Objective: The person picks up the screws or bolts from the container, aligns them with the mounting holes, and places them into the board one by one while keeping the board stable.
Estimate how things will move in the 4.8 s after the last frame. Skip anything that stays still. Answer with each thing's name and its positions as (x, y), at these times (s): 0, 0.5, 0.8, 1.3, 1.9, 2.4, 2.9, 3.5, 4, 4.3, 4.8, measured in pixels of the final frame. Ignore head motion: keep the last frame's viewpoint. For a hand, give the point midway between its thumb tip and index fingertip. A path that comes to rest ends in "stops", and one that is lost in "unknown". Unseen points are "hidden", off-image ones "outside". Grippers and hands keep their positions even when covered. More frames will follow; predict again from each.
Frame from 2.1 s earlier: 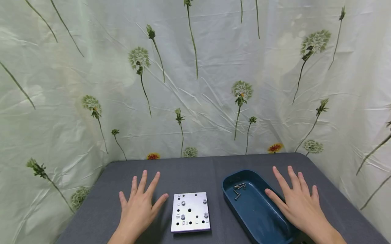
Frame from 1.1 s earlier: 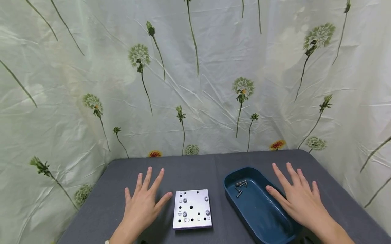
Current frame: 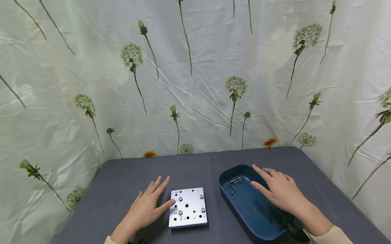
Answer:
small silver screw: (234, 191) (234, 191) (234, 191) (234, 191) (234, 191) (234, 191) (232, 191) (231, 194) (230, 189) (230, 187) (229, 183)
left hand: (171, 191) (174, 203) (174, 208) unknown
right hand: (250, 176) (245, 179) (242, 183) (237, 189) (232, 193) (231, 196) (230, 196) (229, 196) (229, 196) (229, 195) (228, 186)

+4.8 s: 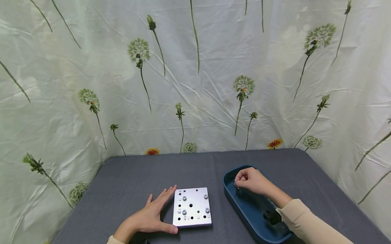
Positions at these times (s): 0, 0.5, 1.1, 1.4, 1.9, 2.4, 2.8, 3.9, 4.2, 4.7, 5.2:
small silver screw: (235, 184) (233, 176) (224, 172) (216, 175) (204, 177) (198, 180) (196, 186) (196, 188) stops
right hand: (234, 186) (231, 176) (222, 171) (215, 173) (203, 176) (197, 178) (194, 182) (193, 186) stops

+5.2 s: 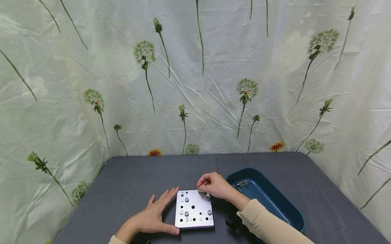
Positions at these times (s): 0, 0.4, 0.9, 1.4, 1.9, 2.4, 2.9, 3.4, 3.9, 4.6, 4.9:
right hand: (196, 190) (196, 188) (201, 181) (208, 177) (217, 174) (225, 173) (232, 174) (236, 180) (240, 190) (239, 193) (240, 194)

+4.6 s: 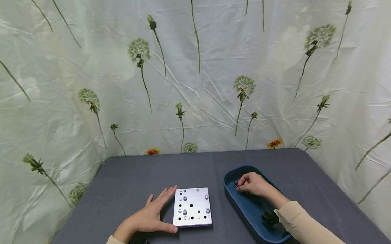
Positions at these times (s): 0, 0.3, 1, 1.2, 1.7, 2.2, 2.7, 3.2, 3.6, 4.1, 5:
small silver screw: (237, 187) (237, 186) (238, 186) (237, 186) (237, 185) (236, 182) (236, 178) (233, 176) (229, 175) (222, 175) (209, 176)
right hand: (237, 191) (238, 192) (239, 192) (240, 192) (240, 191) (239, 188) (237, 184) (235, 181) (230, 180) (223, 179) (211, 180)

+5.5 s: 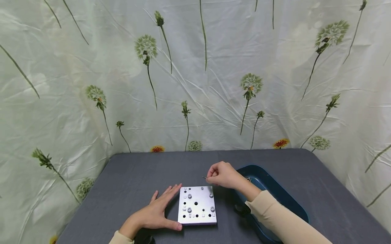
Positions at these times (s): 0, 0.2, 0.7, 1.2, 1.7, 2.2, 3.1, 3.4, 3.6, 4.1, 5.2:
small silver screw: (205, 178) (202, 179) (197, 183) (193, 186) (191, 187) stops
right hand: (207, 182) (203, 184) (199, 187) (194, 188) (191, 188) (189, 188) (189, 188) (191, 186) (194, 184) (204, 181) (227, 174)

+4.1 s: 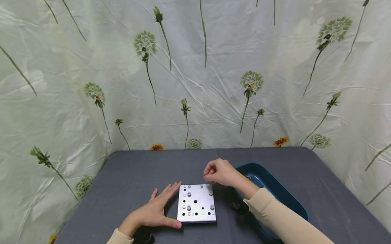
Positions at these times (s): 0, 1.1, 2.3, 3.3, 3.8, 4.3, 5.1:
right hand: (204, 179) (227, 173) (246, 181) (250, 184) (251, 183) (253, 185) (256, 187)

